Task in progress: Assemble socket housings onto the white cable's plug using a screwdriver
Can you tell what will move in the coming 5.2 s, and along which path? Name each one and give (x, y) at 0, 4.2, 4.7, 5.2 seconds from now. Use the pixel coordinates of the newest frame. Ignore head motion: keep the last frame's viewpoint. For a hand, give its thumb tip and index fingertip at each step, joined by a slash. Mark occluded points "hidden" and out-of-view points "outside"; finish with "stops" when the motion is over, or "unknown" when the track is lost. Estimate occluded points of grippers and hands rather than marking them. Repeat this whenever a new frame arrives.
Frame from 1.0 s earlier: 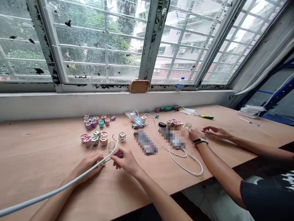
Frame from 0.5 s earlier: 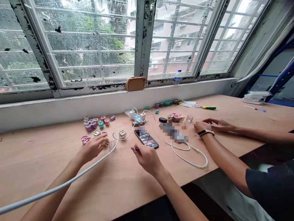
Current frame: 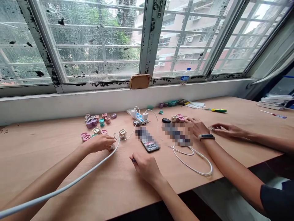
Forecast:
red and purple screwdriver: (133, 160) hidden hidden (118, 153)
beige socket housing: (111, 145) (115, 135) stops
right hand: (133, 156)/(134, 162) (118, 151)/(117, 150) (117, 152)/(116, 151) (116, 154)/(116, 153)

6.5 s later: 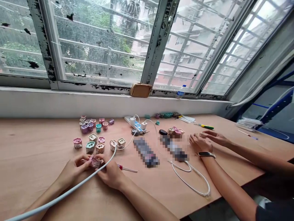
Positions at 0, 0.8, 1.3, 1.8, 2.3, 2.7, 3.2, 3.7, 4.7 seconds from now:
red and purple screwdriver: (126, 169) (113, 165) (118, 168) (123, 172) (130, 177) stops
pink socket housing: (95, 162) (86, 161) (86, 159) (85, 159) (86, 158) (88, 162) (92, 165) stops
clear plastic cover: (98, 163) hidden hidden (106, 157) stops
left hand: (93, 161)/(93, 163) (88, 164)/(89, 156) (87, 162)/(88, 155) (87, 162)/(88, 156) (87, 163)/(88, 153) (90, 166)/(89, 158) (93, 170)/(96, 159) (95, 172)/(97, 159) (94, 169)/(95, 158)
right hand: (97, 172)/(94, 159) (105, 163)/(100, 161) (107, 166)/(97, 160) (106, 160)/(106, 157) (92, 178)/(88, 175) (100, 167)/(94, 164) (101, 166)/(99, 165) (100, 167)/(94, 160) (99, 168)/(98, 156)

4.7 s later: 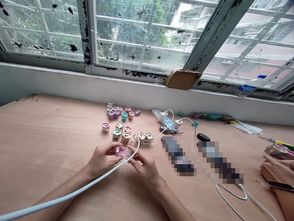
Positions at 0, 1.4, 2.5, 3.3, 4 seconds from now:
red and purple screwdriver: (162, 178) (162, 178) (162, 178) (140, 161) (138, 148)
pink socket housing: (121, 152) (123, 154) (121, 157) (115, 150) (115, 149)
left hand: (122, 157)/(123, 146) (123, 160)/(125, 150) (122, 160)/(123, 156) (115, 152)/(117, 151) (115, 152)/(116, 151)
right hand: (127, 158)/(126, 145) (125, 159)/(124, 149) (125, 159)/(121, 151) (141, 159)/(144, 164) (135, 148)/(134, 147)

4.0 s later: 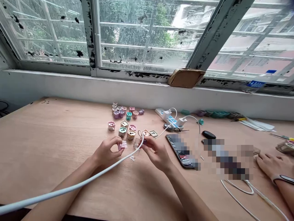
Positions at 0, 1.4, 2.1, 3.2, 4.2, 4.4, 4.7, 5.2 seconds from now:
red and purple screwdriver: (144, 142) (149, 145) (147, 145) (146, 150) (145, 146) (145, 146) (146, 145) (146, 144)
pink socket housing: (123, 145) (125, 148) (127, 153) (124, 146) (126, 150) (126, 150) (126, 150) (125, 148)
left hand: (122, 148)/(124, 146) (124, 152)/(126, 147) (126, 156)/(130, 153) (122, 149)/(126, 149) (126, 153)/(129, 151) (126, 154)/(129, 151) (126, 154)/(129, 151) (125, 150)/(126, 149)
right hand: (141, 144)/(140, 142) (151, 141)/(151, 143) (151, 140)/(150, 142) (146, 145)/(146, 149) (149, 140)/(149, 142) stops

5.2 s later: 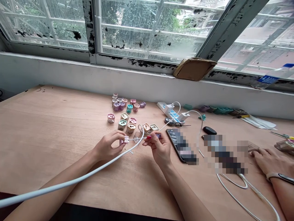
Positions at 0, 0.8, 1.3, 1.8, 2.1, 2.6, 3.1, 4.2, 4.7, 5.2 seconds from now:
red and purple screwdriver: (147, 138) (146, 137) (146, 138) (146, 138) (146, 139) (146, 138) (151, 138) (143, 143) stops
right hand: (152, 134)/(151, 135) (150, 135)/(149, 135) (151, 134)/(150, 135) (151, 135)/(149, 136) (150, 134)/(148, 136) (150, 134)/(148, 136) (155, 134)/(154, 136) (146, 141)/(146, 142) (139, 141)/(140, 144) (139, 139)/(142, 142)

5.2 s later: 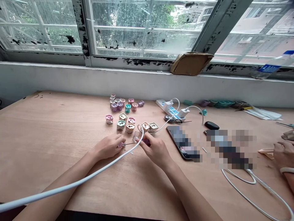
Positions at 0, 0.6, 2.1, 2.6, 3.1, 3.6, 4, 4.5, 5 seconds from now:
red and purple screwdriver: (140, 142) (139, 143) (141, 143) (142, 141) (142, 140) (143, 140) (144, 140) (144, 140) (141, 149)
pink socket housing: (121, 145) (122, 145) (121, 145) (121, 144) (122, 143) (122, 142) (122, 140) (119, 138) (120, 138)
left hand: (122, 146)/(123, 145) (122, 145)/(124, 146) (122, 145)/(125, 148) (123, 145)/(126, 144) (123, 145)/(126, 144) (123, 145)/(127, 145) (122, 144)/(126, 145) (119, 139)/(123, 139) (120, 140)/(123, 139)
right hand: (138, 139)/(140, 142) (138, 141)/(140, 144) (138, 141)/(142, 145) (140, 138)/(143, 141) (141, 138)/(145, 141) (141, 138)/(145, 141) (143, 137)/(146, 140) (142, 136)/(146, 140) (140, 149)/(144, 152)

